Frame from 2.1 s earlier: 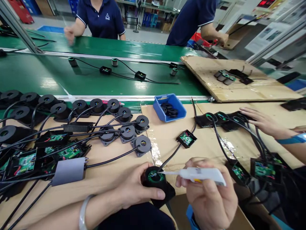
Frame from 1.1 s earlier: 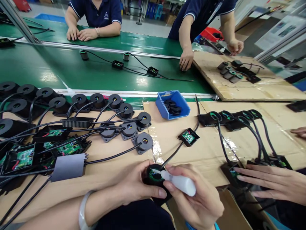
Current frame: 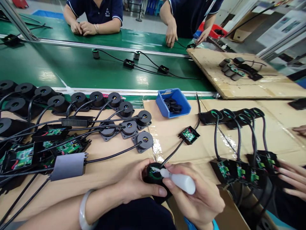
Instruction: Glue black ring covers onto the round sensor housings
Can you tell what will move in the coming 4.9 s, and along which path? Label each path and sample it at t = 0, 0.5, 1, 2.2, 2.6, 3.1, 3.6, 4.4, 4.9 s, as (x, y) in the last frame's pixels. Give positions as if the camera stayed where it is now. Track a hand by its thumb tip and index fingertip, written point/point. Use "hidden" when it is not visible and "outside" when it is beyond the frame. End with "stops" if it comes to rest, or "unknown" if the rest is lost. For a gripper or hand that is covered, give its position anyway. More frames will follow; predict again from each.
small white glue bottle: (181, 181) (182, 181) (233, 136) (135, 94) stops
round black sensor housing with cable and circuit box: (155, 175) (155, 175) (147, 171) (141, 167) (143, 168) (150, 174) (146, 171) (148, 168) (147, 165)
black ring cover: hidden hidden hidden hidden hidden (160, 155) (142, 167) (148, 166) (148, 164)
left hand: (172, 198)/(165, 171) (172, 199)/(163, 171) (152, 187)/(154, 164) (142, 178)/(144, 156) (149, 177)/(142, 159) (148, 184)/(146, 156) (143, 174)/(145, 155) (147, 175)/(152, 161) (148, 174)/(155, 169)
right hand: (167, 176)/(170, 173) (168, 177)/(171, 172) (232, 135)/(230, 130) (151, 85)/(152, 82) (162, 109)/(161, 104) (165, 157)/(156, 143) (150, 176)/(152, 152) (157, 169)/(160, 163) (158, 167)/(160, 163)

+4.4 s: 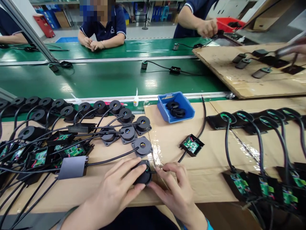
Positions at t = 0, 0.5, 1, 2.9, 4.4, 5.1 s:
round black sensor housing with cable and circuit box: (143, 174) (142, 172) (142, 172) (142, 170) (154, 185) (158, 186)
black ring cover: (142, 172) (143, 170) (142, 171) (141, 169) (154, 183) (158, 185)
left hand: (140, 181)/(146, 167) (141, 181)/(149, 176) (137, 183)/(151, 177) (147, 177)/(147, 169) (165, 181)/(170, 170) (169, 182)/(170, 177)
right hand: (153, 176)/(155, 170) (154, 175)/(156, 171) (155, 175)/(155, 172) (154, 188)/(151, 184) (160, 187)/(157, 164) (164, 185)/(158, 165)

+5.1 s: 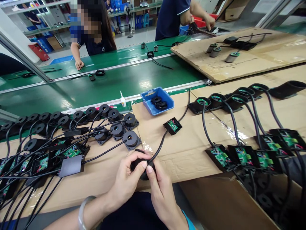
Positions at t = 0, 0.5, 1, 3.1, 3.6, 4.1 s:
round black sensor housing with cable and circuit box: (142, 167) (137, 169) (131, 170) hidden (131, 162) (131, 163)
black ring cover: (141, 166) (137, 169) (131, 170) hidden (131, 161) (131, 161)
left hand: (148, 160)/(151, 159) (142, 155)/(141, 163) (135, 157)/(132, 162) unknown
right hand: (148, 166)/(142, 151) (142, 167)/(135, 153) (137, 171)/(132, 160) (66, 171)/(67, 169) (150, 165)/(148, 168) (138, 160)/(135, 157)

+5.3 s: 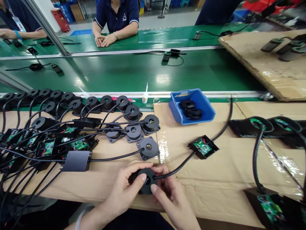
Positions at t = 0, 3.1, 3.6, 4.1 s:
round black sensor housing with cable and circuit box: (145, 181) outside outside outside
black ring cover: (145, 180) outside outside hidden
left hand: (147, 174)/(153, 166) outside outside outside

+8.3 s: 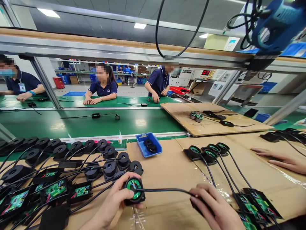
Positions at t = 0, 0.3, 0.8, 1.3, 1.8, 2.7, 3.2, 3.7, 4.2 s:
small white glue bottle: (120, 139) (120, 139) (120, 139) (130, 140) (181, 157) (220, 122) (229, 111) (224, 108) (229, 95)
round black sensor housing with cable and circuit box: (134, 190) (137, 204) (134, 195) (134, 199) (135, 205) (135, 200) stops
left hand: (136, 192)/(139, 178) (142, 191)/(142, 193) (133, 205)/(140, 191) (137, 212)/(139, 187) (143, 219)/(140, 193) (142, 214)/(139, 190) stops

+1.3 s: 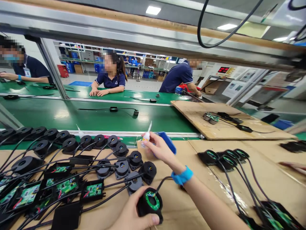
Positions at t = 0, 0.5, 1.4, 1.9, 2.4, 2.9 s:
small white glue bottle: (146, 139) (215, 167) hidden hidden outside hidden
left hand: (158, 221)/(153, 189) (161, 227)/(155, 196) (160, 222)/(154, 193) stops
right hand: (141, 141)/(141, 139) (216, 167)/(209, 161) outside (305, 135)/outside (278, 126)/outside (295, 120)/outside

